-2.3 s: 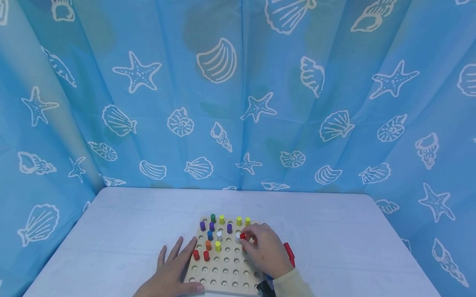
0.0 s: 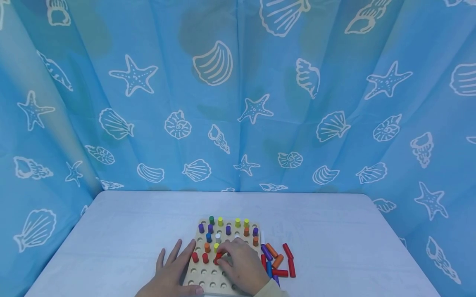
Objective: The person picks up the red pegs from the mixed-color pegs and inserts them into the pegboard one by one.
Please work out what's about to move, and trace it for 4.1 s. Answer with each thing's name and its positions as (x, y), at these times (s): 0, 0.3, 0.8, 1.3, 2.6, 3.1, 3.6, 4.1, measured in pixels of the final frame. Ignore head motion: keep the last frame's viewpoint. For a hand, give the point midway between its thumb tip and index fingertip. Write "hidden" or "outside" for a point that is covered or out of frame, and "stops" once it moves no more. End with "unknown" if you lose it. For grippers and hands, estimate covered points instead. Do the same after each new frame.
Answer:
right hand: (221, 252) (220, 253) (220, 253) (218, 254) (228, 243) (238, 234) (254, 229) (268, 230)

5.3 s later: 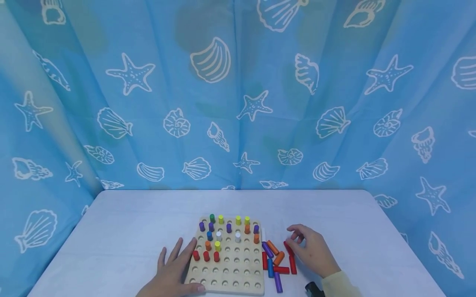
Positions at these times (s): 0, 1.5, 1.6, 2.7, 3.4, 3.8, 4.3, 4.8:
red wooden peg: (289, 248) (287, 245) (287, 245) (289, 238) (283, 237) (279, 237) (273, 239) (266, 239)
right hand: (288, 232) (285, 241) (286, 241) (289, 236) (283, 235) (279, 235) (273, 237) (267, 237)

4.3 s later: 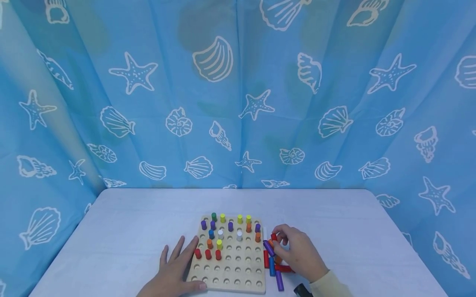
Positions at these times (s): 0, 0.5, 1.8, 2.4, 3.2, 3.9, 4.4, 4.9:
red wooden peg: (274, 238) (268, 238) (253, 243) (243, 249) (235, 253) (232, 256) stops
right hand: (275, 236) (269, 236) (253, 242) (244, 246) (239, 250) (235, 253) stops

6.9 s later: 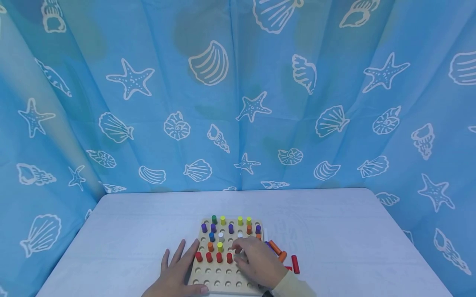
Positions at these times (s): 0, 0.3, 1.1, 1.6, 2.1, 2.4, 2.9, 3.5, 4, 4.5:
right hand: (236, 251) (241, 249) (256, 242) (267, 244) (277, 244) (282, 244) (290, 244) (293, 247) (292, 252) (292, 255)

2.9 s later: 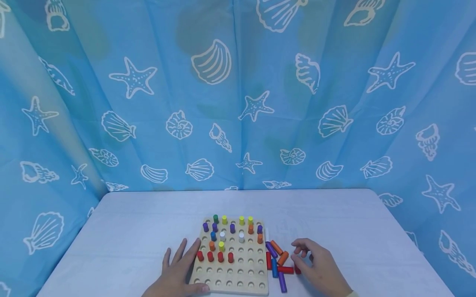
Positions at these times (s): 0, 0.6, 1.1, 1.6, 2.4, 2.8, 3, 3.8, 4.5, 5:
red wooden peg: (297, 266) (297, 266) (296, 264) (296, 263) (297, 260) (297, 258) (295, 257) (289, 255) (281, 256) (274, 256)
right hand: (291, 245) (295, 247) (294, 252) (294, 255) (297, 254) (296, 253) (295, 252) (288, 251) (280, 253) (274, 254)

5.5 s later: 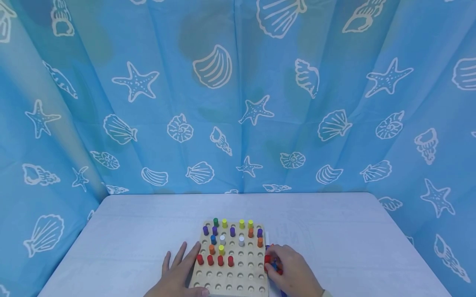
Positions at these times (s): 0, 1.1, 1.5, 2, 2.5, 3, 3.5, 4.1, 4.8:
red wooden peg: (268, 260) (253, 260) (249, 262) (245, 262) (244, 261) stops
right hand: (267, 256) (253, 256) (251, 257) (248, 258) (246, 258) stops

